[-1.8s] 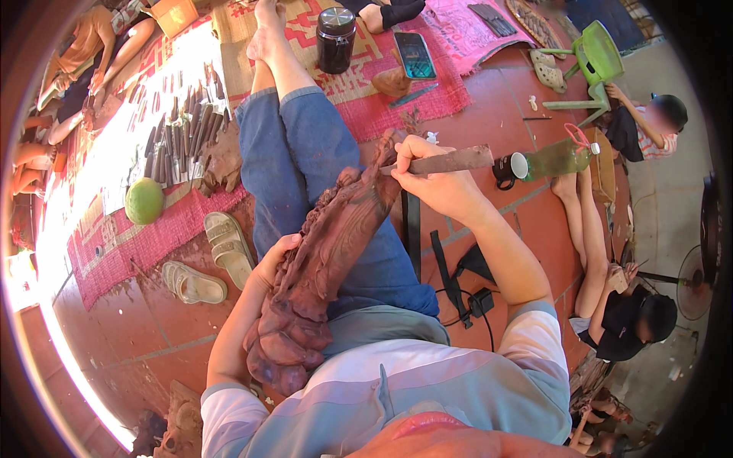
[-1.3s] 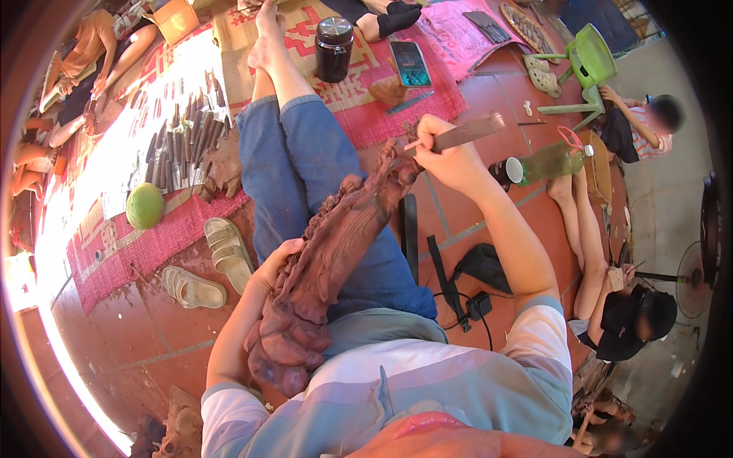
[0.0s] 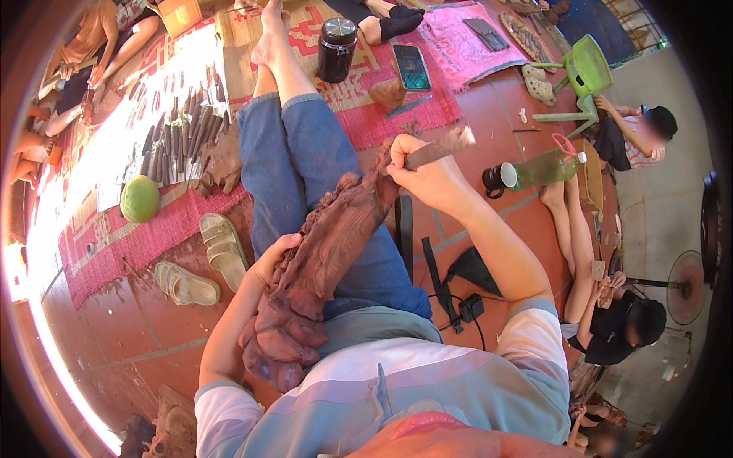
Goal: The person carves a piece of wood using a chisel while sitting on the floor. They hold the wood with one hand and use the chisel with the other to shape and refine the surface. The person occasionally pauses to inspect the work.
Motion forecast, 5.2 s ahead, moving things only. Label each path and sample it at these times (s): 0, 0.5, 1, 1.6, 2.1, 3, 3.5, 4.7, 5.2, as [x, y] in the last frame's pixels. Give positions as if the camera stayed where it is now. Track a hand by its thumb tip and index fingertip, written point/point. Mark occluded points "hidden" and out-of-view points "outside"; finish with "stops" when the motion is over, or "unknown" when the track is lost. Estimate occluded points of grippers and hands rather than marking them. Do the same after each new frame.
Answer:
reddish-brown carved wooden statue: [316, 263] [315, 262] [318, 263] [319, 248] [307, 241] [300, 218] [309, 216] [305, 222] [307, 213]
flat metal carving chisel: [433, 152] [437, 156] [442, 145] [399, 136] [417, 155] [343, 136] [350, 153] [302, 155] [318, 155]
left hand: [296, 234]/[322, 242] [295, 233]/[321, 240] [295, 237]/[322, 244] [297, 234]/[333, 234] [282, 235]/[316, 231] [274, 212]/[301, 204] [289, 216]/[291, 199] [279, 211]/[279, 201] [286, 209]/[275, 204]
right hand: [394, 168]/[405, 165] [396, 167]/[413, 165] [398, 163]/[412, 160] [369, 154]/[373, 143] [373, 150]/[373, 145] [300, 129]/[296, 129] [308, 139]/[303, 136] [266, 152]/[270, 144] [282, 149]/[283, 146]

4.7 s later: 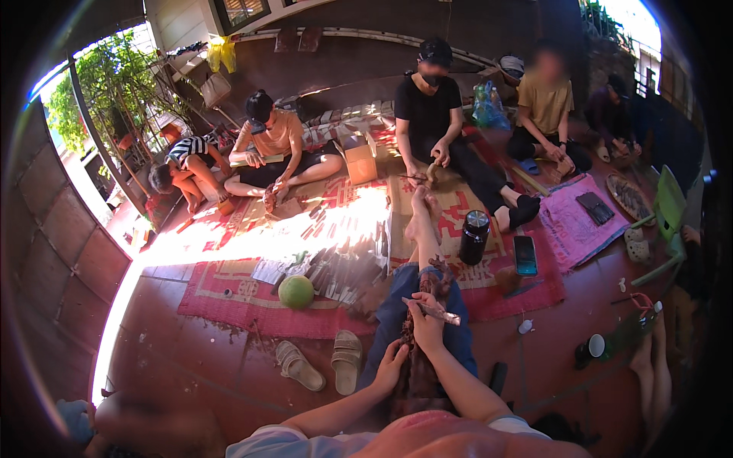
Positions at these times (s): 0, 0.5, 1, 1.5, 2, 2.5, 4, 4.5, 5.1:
reddish-brown carved wooden statue: [419, 362] [423, 356] [423, 353] [430, 336] [426, 341] [427, 340] [429, 338] [428, 327] [428, 327]
flat metal carving chisel: [434, 311] [445, 314] [438, 316] [468, 300] [464, 309] stops
left hand: [405, 346]/[406, 342] [410, 347]/[403, 343] [409, 340]/[401, 331] [409, 338]/[402, 325] [408, 340]/[402, 328] [409, 340]/[403, 327] [413, 341]/[406, 328] [474, 354]/[487, 349] [517, 445]/[525, 449]
right hand: [411, 302]/[415, 298] [422, 304]/[423, 303] [422, 307]/[422, 303] [449, 291]/[445, 291] [447, 296]/[445, 295] stops

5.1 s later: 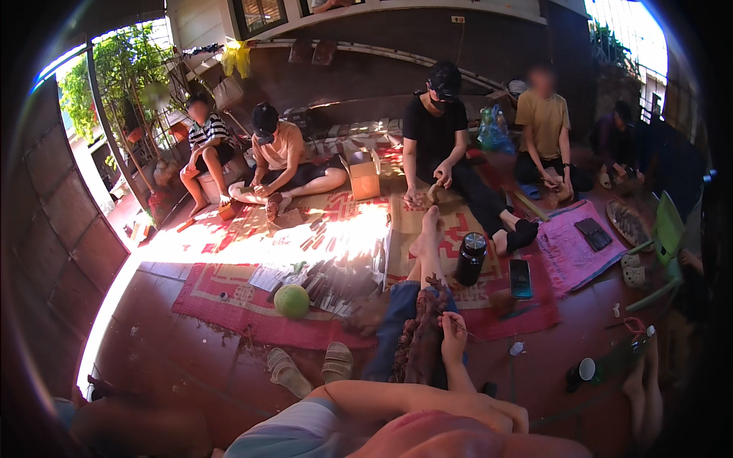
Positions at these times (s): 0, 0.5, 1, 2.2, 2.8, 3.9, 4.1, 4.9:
flat metal carving chisel: [460, 326] [460, 328] [456, 329] [492, 284] [476, 282] [478, 290] [477, 291] [473, 286]
left hand: outside [465, 457]/outside [517, 374]/[536, 412] [411, 373]/[407, 345] [407, 371]/[408, 349] stops
right hand: [446, 318]/[445, 315] [450, 319]/[449, 317] [449, 320]/[447, 317] [468, 289]/[469, 287] [449, 293]/[453, 291] stops

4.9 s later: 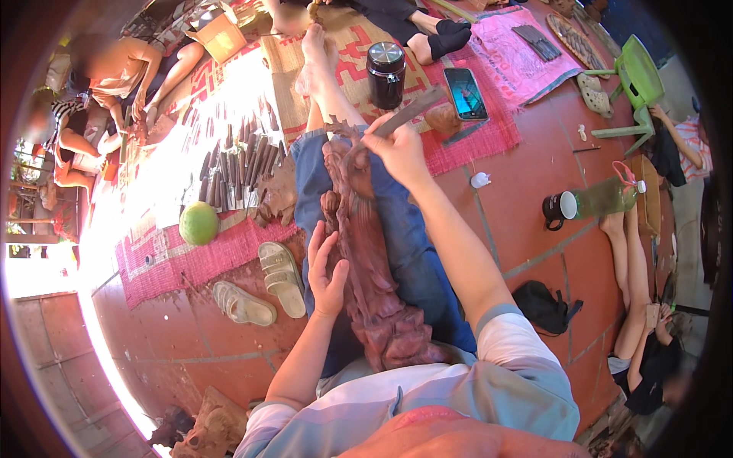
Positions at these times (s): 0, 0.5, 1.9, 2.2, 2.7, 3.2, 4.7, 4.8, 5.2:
reddish-brown carved wooden statue: [363, 251] [365, 250] hidden [360, 237] [358, 244] [361, 228] [366, 255] stops
flat metal carving chisel: [401, 118] [382, 110] [405, 133] [406, 128] [419, 159] [422, 160] [386, 190] [389, 195] [378, 174]
right hand: [362, 143]/[367, 137] [357, 141]/[363, 135] [367, 142]/[374, 138] [372, 139]/[380, 135] [386, 151]/[391, 146] [380, 157]/[388, 149] [365, 167]/[369, 164] stops

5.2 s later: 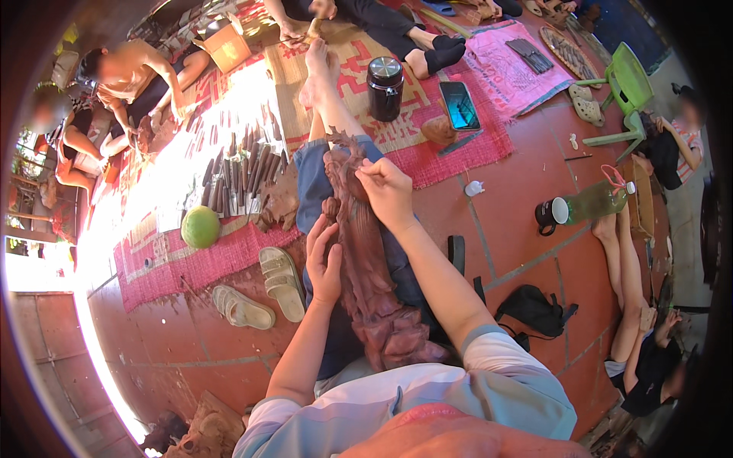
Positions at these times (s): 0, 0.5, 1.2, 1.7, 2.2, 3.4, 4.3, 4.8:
flat metal carving chisel: [376, 180] [380, 173] [399, 171] [379, 199] [375, 167] [385, 201] [385, 210] [375, 190]

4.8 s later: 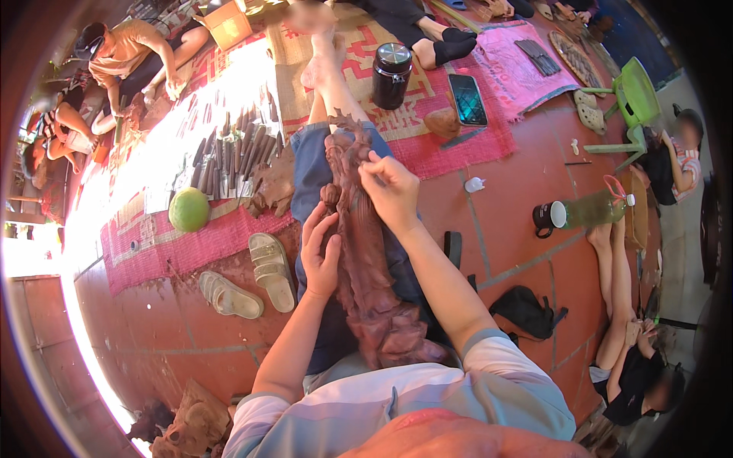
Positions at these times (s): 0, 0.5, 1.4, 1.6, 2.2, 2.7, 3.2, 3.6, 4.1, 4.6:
flat metal carving chisel: [379, 179] [390, 191] [383, 204] [387, 181] [382, 177] [391, 170] [389, 165] [368, 169] [369, 178] [370, 178]
right hand: [366, 166]/[371, 169] [367, 164]/[371, 168] [363, 164]/[369, 168] [365, 158]/[370, 161] [365, 163]/[370, 171] [365, 157]/[371, 158] [362, 150]/[369, 152] [359, 159]/[364, 156] stops

